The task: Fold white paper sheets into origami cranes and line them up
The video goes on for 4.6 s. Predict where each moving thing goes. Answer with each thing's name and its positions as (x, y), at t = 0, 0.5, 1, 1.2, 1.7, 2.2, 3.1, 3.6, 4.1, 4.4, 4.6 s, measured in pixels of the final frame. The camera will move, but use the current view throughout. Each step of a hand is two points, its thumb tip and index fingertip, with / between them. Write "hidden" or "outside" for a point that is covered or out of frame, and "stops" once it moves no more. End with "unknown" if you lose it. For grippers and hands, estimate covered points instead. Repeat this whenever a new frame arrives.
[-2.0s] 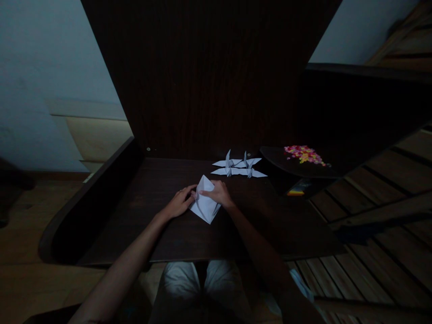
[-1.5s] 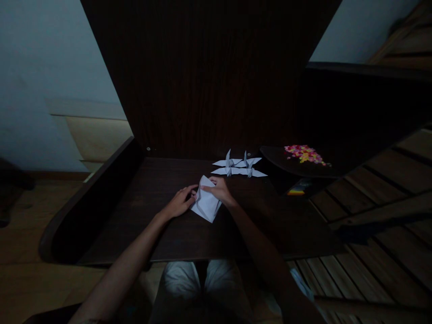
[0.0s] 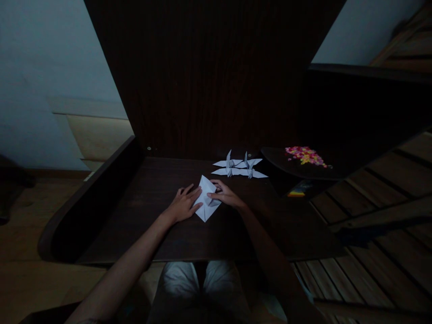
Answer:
white folded origami paper: (207, 199) (206, 203) (206, 199) (206, 198) (204, 199) (207, 203) (205, 204) (198, 195) (205, 203) stops
left hand: (201, 205)/(204, 192) (206, 216)/(204, 192) (207, 214)/(209, 199) (207, 214)/(210, 202) (205, 208)/(206, 196) (203, 208)/(208, 197) (204, 199)/(205, 202) (196, 190)/(194, 190) (198, 191)/(199, 188) (199, 201)/(200, 192) (199, 203)/(203, 203)
right hand: (208, 195)/(209, 182) (212, 202)/(210, 186) (214, 200)/(211, 190) (216, 202)/(214, 188) (207, 215)/(204, 202) (214, 205)/(211, 197) (205, 202)/(202, 199) (212, 192)/(216, 183) (210, 196)/(212, 186) (211, 198)/(211, 190) (211, 200)/(209, 202)

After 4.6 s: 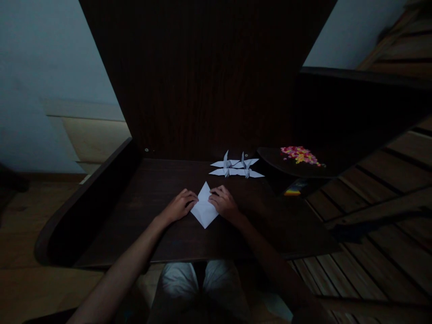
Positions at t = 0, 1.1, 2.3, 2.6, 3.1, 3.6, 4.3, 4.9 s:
left hand: (196, 204)/(200, 204) (198, 208)/(200, 203) (195, 198)/(199, 190) (199, 202)/(201, 190) (197, 202)/(203, 193) (200, 205)/(202, 192) (196, 200)/(196, 194) (195, 203)/(201, 198)
right hand: (209, 200)/(207, 202) (215, 210)/(208, 199) (205, 194)/(209, 193) (205, 193)/(208, 191) (212, 198)/(207, 193) (207, 210)/(201, 201) (203, 210)/(196, 200) (198, 210)/(197, 195)

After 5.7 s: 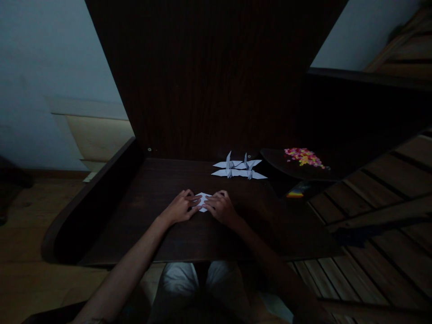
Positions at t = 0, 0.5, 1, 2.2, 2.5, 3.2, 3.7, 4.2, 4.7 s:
left hand: (200, 209)/(204, 202) (197, 207)/(204, 203) (202, 216)/(206, 202) (200, 195)/(201, 198) (199, 192)/(200, 199) (206, 206)/(206, 207) (200, 195)/(200, 195) (204, 199)/(204, 200) (202, 196)/(197, 190)
right hand: (203, 206)/(203, 204) (207, 207)/(202, 202) (211, 209)/(206, 207) (202, 193)/(203, 191) (204, 194)/(205, 194) (203, 194)/(203, 197) (206, 196)/(205, 192) (204, 195)/(206, 198) (203, 195)/(209, 190)

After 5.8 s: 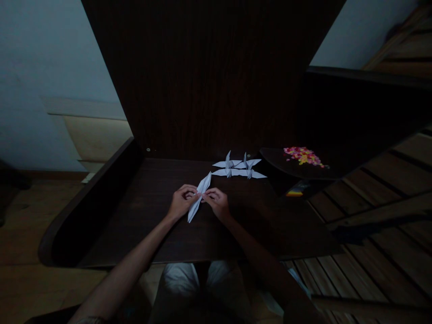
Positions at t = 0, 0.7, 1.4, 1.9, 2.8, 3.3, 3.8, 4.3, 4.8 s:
left hand: (201, 195)/(198, 195) (203, 198)/(203, 195) (195, 194)/(199, 192) (201, 194)/(199, 192) (202, 197)/(201, 193) (205, 199)/(207, 201) (201, 192)/(203, 197) (199, 195)/(199, 191) (200, 197)/(200, 192)

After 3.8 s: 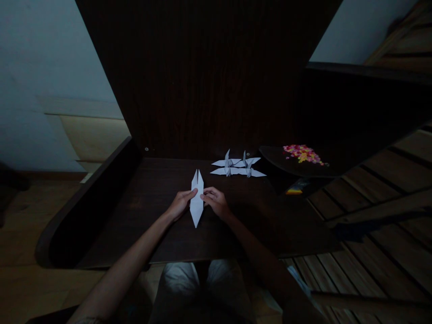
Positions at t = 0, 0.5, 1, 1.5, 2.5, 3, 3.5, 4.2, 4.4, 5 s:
white folded origami paper: (197, 198) (202, 198) (200, 197) (201, 198) (202, 201) (200, 199) (201, 197) (202, 190) stops
left hand: (199, 191)/(202, 196) (198, 194)/(198, 190) (199, 197)/(199, 191) (200, 194)/(194, 190) (202, 197)/(204, 197) (198, 194)/(196, 187) (199, 202)/(200, 187) (201, 197)/(198, 183) (202, 198)/(203, 193) (201, 197)/(195, 187)
right hand: (201, 196)/(203, 193) (206, 193)/(207, 191) (207, 199)/(206, 192) (204, 195)/(209, 188) (202, 197)/(201, 189) (204, 196)/(202, 192) (206, 201)/(205, 192) (204, 197)/(206, 193) (205, 194)/(208, 203) (206, 192)/(205, 196)

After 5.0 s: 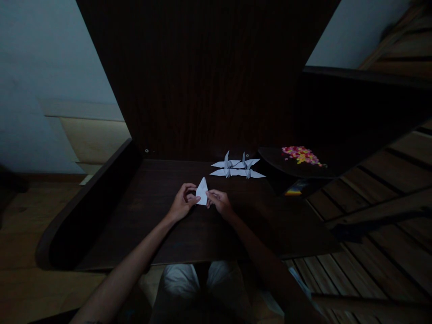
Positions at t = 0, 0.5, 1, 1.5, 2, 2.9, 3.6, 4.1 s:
left hand: (201, 198)/(195, 188) (204, 201)/(203, 195) (201, 197)/(204, 193) (200, 197)/(197, 185) (198, 195)/(196, 182) (197, 195)/(200, 194) (200, 196)/(200, 195) (200, 195)/(203, 200)
right hand: (206, 193)/(205, 197) (204, 197)/(205, 195) (204, 198)/(206, 194) (205, 196)/(209, 189) (203, 200)/(204, 184) (206, 196)/(205, 194) stops

